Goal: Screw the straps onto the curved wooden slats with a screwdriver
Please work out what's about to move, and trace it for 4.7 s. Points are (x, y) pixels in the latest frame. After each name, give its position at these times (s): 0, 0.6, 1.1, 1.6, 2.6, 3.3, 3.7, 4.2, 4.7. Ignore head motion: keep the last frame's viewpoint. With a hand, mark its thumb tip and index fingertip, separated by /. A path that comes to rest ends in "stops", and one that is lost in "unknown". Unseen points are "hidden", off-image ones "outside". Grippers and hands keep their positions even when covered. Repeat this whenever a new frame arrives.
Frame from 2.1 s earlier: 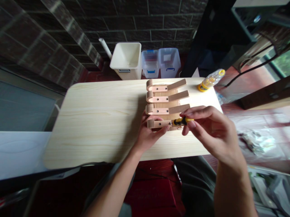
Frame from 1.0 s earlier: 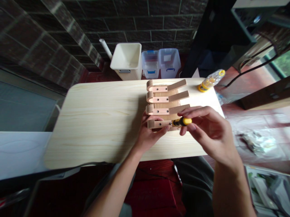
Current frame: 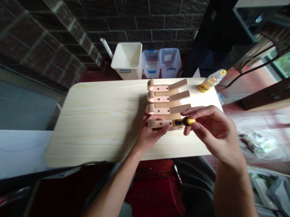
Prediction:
left hand: (168, 127)/(162, 122) (168, 126)/(162, 122) (168, 127)/(163, 121) (168, 128)/(162, 121) (166, 127)/(148, 104) stops
right hand: (190, 126)/(190, 121) (190, 124)/(194, 121) (188, 126)/(185, 119) (190, 123)/(190, 116) (191, 124)/(192, 117) (189, 124)/(190, 116) (188, 124)/(189, 117) stops

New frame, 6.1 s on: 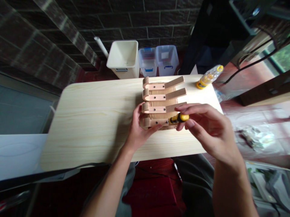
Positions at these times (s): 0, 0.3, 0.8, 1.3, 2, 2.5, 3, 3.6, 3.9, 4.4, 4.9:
left hand: (162, 126)/(144, 103) (162, 126)/(144, 104) (162, 125)/(144, 104) (161, 123)/(144, 103) (161, 123)/(143, 103) (162, 126)/(142, 102) (162, 125)/(143, 103) (163, 128)/(142, 102) (163, 128)/(143, 111) (163, 127)/(142, 107) (159, 126)/(147, 116)

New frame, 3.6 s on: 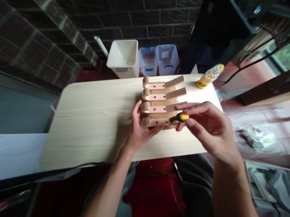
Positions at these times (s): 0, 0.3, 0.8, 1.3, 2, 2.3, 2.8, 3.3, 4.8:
left hand: (163, 128)/(141, 102) (163, 127)/(142, 111) (163, 127)/(142, 106) (159, 126)/(147, 116) (159, 125)/(153, 121) stops

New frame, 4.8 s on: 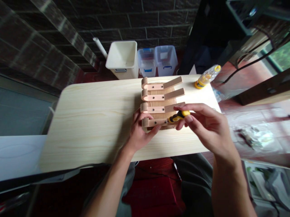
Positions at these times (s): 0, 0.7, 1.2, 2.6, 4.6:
right hand: (184, 119)/(180, 110) (183, 119)/(178, 113) (181, 121)/(180, 114) (181, 122)/(178, 116) (182, 124)/(178, 117)

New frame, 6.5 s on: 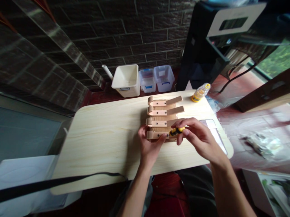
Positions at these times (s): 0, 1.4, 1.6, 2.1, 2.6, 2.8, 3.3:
yellow and black screwdriver: (176, 131) (176, 135) (176, 135) (177, 135) (179, 132) (184, 131) (191, 129)
wooden rack with curved slats: (163, 118) (164, 118) (164, 119) (164, 118) (165, 118) (166, 118) (171, 116)
left hand: (166, 133)/(149, 127) (168, 131)/(154, 125) (167, 131)/(153, 125) (167, 131)/(153, 123) (169, 131)/(156, 122) (166, 129)/(156, 123) (172, 130)/(158, 121)
right hand: (182, 131)/(179, 129) (179, 138)/(178, 135) (179, 139)/(179, 135) (181, 136)/(176, 133) (184, 136)/(179, 129) (188, 133)/(183, 128) (196, 130)/(193, 125)

